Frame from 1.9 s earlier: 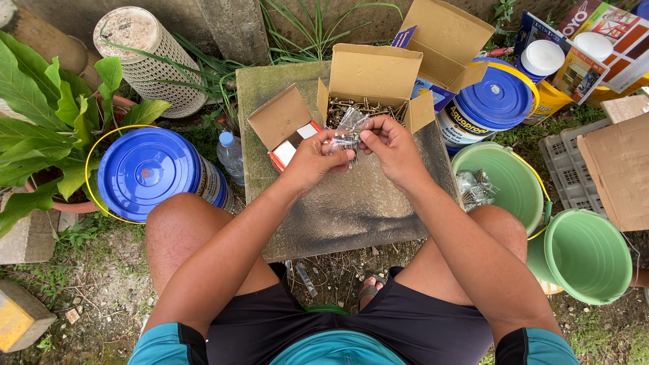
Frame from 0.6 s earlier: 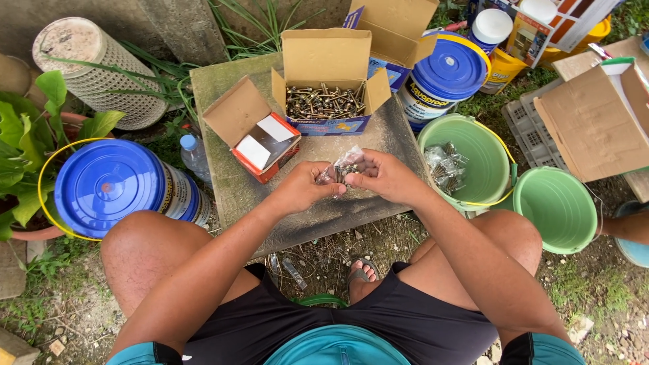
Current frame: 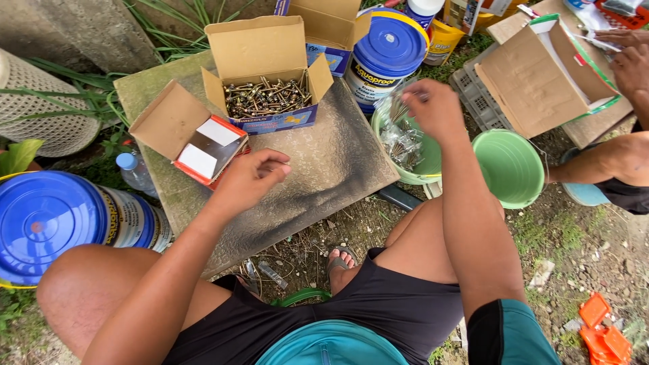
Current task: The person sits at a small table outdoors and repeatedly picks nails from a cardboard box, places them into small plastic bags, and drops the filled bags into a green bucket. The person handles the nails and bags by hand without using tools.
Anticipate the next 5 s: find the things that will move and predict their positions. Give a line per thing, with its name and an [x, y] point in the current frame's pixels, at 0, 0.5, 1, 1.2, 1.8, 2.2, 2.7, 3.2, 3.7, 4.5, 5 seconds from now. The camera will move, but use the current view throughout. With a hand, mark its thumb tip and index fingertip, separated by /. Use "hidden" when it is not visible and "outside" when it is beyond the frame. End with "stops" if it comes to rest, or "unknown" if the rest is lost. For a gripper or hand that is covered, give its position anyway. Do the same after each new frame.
small clear plastic bag of nails: [396, 109] [400, 140] hidden hidden hidden hidden hidden hidden hidden hidden hidden
left hand: [283, 173]/[287, 159] [195, 129]/[200, 128] [215, 148]/[211, 143] [213, 147]/[207, 135] [222, 147]/[221, 147] [205, 136]/[195, 126] [207, 137]/[200, 132] [206, 134]/[200, 127] [208, 129]/[204, 122] [235, 142]/[223, 130] [216, 128]/[224, 139]
right hand: [405, 98]/[403, 94] [412, 76]/[424, 73] [284, 82]/[286, 70] [257, 115]/[255, 113] [262, 110]/[265, 97] [257, 134]/[261, 111] [254, 125]/[262, 114] [249, 130]/[252, 115] [245, 122]/[247, 115] [233, 135]/[232, 138] [229, 112]/[228, 117]

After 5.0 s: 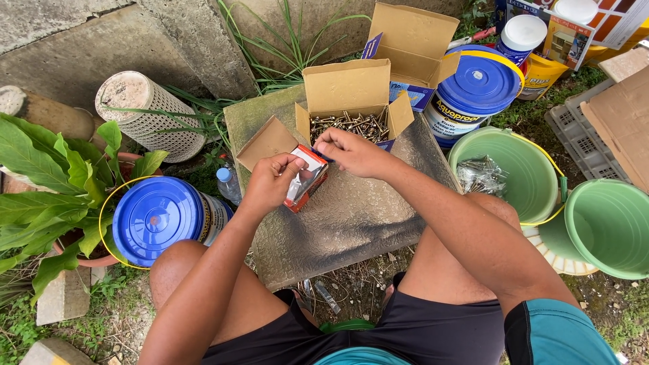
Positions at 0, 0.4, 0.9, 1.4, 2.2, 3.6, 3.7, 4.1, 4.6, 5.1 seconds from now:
small clear plastic bag: [303, 178] [302, 180] [307, 184] [310, 187] [309, 183] [310, 189] [309, 189] [308, 186] [313, 190] [311, 192]
small bunch of metal nails: hidden hidden hidden hidden hidden [329, 126] [328, 132] [325, 146] [318, 162] hidden
left hand: [306, 159]/[310, 169] [308, 162]/[305, 169] [314, 163]/[319, 166] [318, 169]/[323, 170] [313, 163]/[315, 167] [313, 164]/[322, 171] [313, 164]/[323, 170] [311, 165]/[319, 166] [314, 167]/[316, 172] [310, 172]/[314, 175]
right hand: [319, 146]/[316, 150] [322, 147]/[320, 151] [326, 135]/[316, 132] [324, 140]/[313, 139] [321, 164]/[312, 150] [331, 128]/[333, 129] [325, 135]/[323, 122] [327, 143]/[323, 127] [316, 161]/[315, 150] [319, 172]/[313, 167]

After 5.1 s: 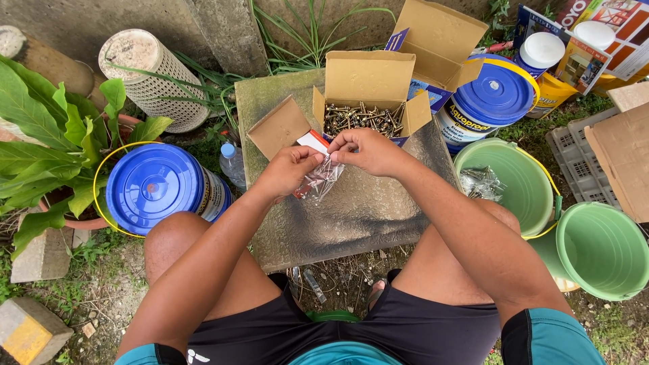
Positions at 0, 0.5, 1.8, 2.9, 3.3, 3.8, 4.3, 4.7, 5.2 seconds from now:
small clear plastic bag: [321, 177] [314, 173] [324, 163] [321, 159] [322, 144] [319, 147] [321, 138] stops
left hand: [324, 157]/[327, 160] [320, 143]/[325, 149] [323, 166]/[329, 138] [328, 166]/[330, 154] [321, 159]/[322, 150] [317, 161]/[316, 152] [321, 152]/[321, 141] stops
right hand: [332, 158]/[327, 153] [327, 161]/[323, 156] [335, 149]/[334, 142] [338, 158]/[336, 153] [367, 121]/[365, 115] [371, 131]/[379, 128] [368, 128]/[381, 129] [369, 126]/[383, 128] [377, 124]/[380, 123]

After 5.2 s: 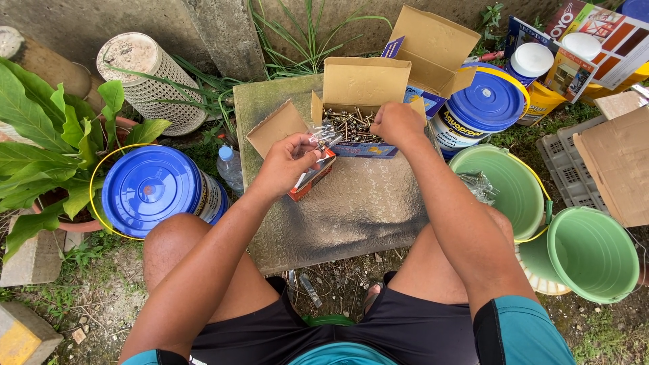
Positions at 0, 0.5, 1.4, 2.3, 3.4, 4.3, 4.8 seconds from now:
metal nail: hidden [355, 120] [333, 141] hidden hidden hidden hidden
left hand: [319, 154]/[319, 144] [322, 153]/[322, 144] [329, 160]/[329, 150] [329, 160]/[331, 150] [314, 140]/[320, 139] [303, 135]/[311, 133] [305, 138]/[313, 134]
right hand: [374, 128]/[377, 127] [369, 119]/[370, 109] [338, 139]/[339, 132] [340, 153]/[343, 143] [367, 134]/[364, 129] [375, 123]/[365, 110] [351, 134]/[353, 119]

